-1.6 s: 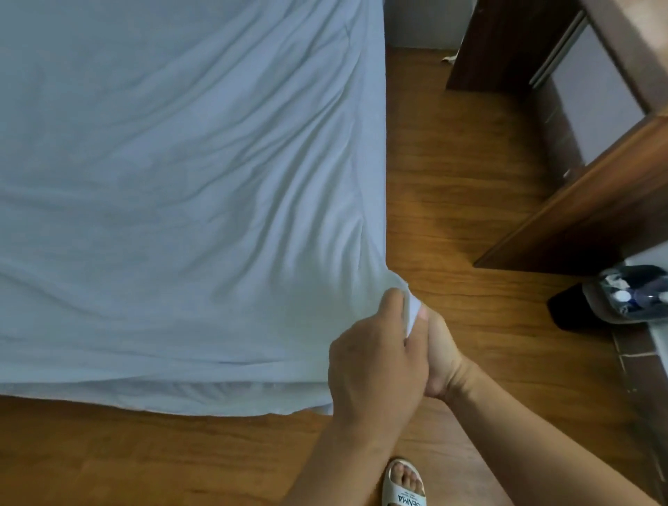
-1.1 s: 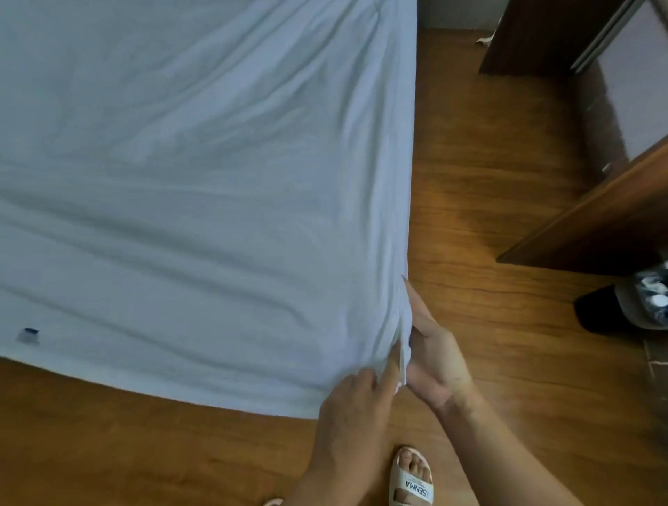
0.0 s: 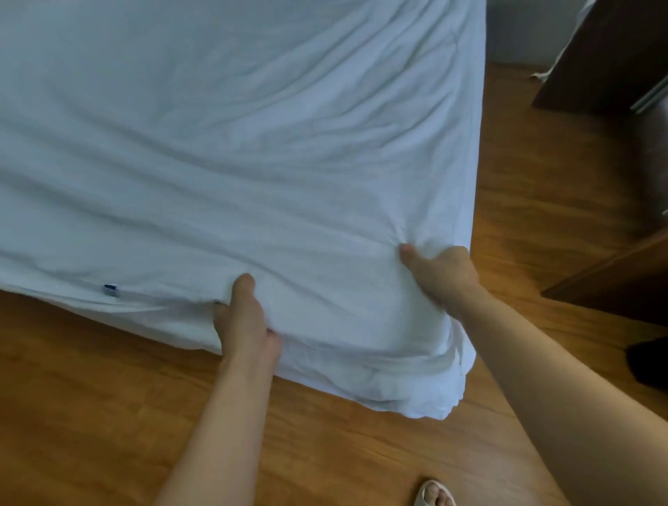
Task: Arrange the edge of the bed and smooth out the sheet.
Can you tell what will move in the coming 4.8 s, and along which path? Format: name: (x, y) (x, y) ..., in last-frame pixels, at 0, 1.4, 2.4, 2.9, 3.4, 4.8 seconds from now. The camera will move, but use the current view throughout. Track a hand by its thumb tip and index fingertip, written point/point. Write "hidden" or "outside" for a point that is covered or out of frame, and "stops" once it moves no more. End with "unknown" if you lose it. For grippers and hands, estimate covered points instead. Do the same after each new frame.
white duvet in its cover: (250, 167) (184, 93) (230, 104) (230, 104) (230, 104) outside
left hand: (253, 274)/(246, 278) (205, 327)/(205, 314) outside outside outside outside
right hand: (400, 239)/(434, 259) (308, 279)/(351, 278) outside outside outside outside

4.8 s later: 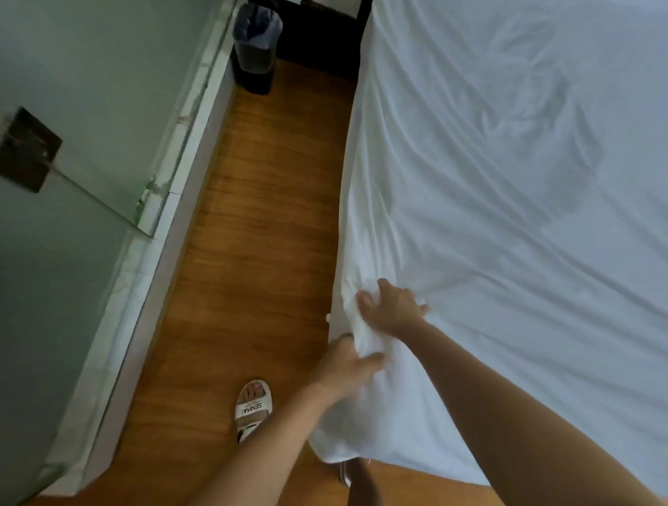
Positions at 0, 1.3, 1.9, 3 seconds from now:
white duvet in its cover: (511, 230) outside outside outside
left hand: (391, 348)/(379, 344) (562, 372)/(545, 325) outside outside
right hand: (361, 290)/(378, 295) (666, 318)/(664, 340) outside outside

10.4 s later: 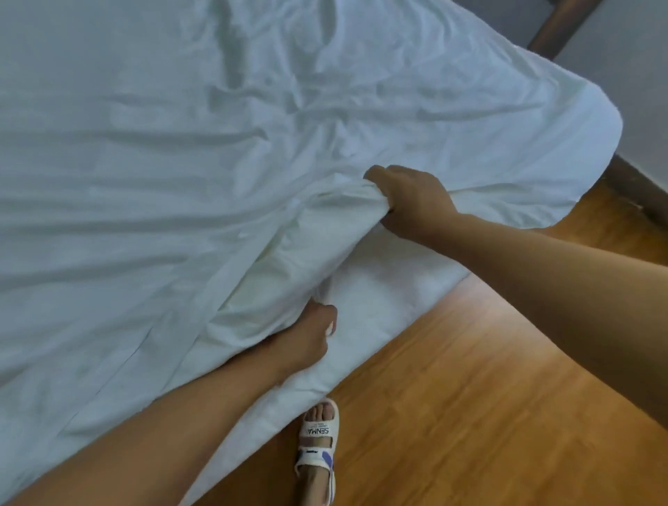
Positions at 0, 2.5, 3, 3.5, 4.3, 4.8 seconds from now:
white duvet in its cover: (250, 146) (334, 84) (362, 66) (430, 75) (489, 73) (489, 89)
left hand: (317, 325)/(327, 329) (443, 133)/(436, 118) unknown
right hand: (373, 203)/(371, 186) (487, 63)/(467, 42) (497, 24)/(491, 4) (594, 121)/(582, 48) (612, 40)/(608, 29) (602, 158)/(581, 117)

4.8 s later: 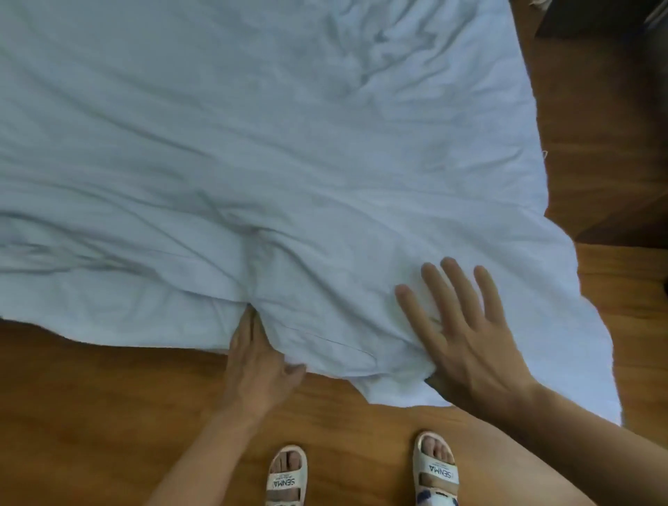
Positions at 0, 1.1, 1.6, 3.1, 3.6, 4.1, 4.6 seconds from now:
white duvet in its cover: (282, 167) (57, 119) (37, 129) outside (353, 119) stops
left hand: (303, 366)/(280, 311) (25, 226)/(52, 232) outside outside outside unknown
right hand: (436, 371)/(417, 285) (182, 315)/(165, 288) outside outside outside outside outside

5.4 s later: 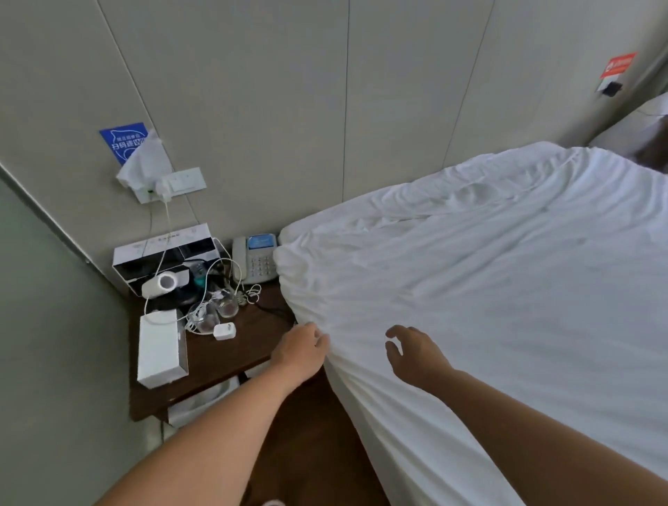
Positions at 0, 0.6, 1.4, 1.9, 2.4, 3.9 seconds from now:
white duvet in its cover: (532, 313) (532, 313) (387, 256) (392, 252) (375, 231) (478, 224)
left hand: (325, 333)/(319, 346) (311, 246)/(303, 239) (313, 253)/(304, 250) (328, 254)/(326, 254) (316, 214)/(301, 218) (379, 218)/(375, 209)
right hand: (390, 343)/(389, 334) (349, 248)/(351, 245) (345, 252)/(355, 245) (336, 237)/(346, 228) (345, 212)/(354, 198) (429, 223)/(443, 217)

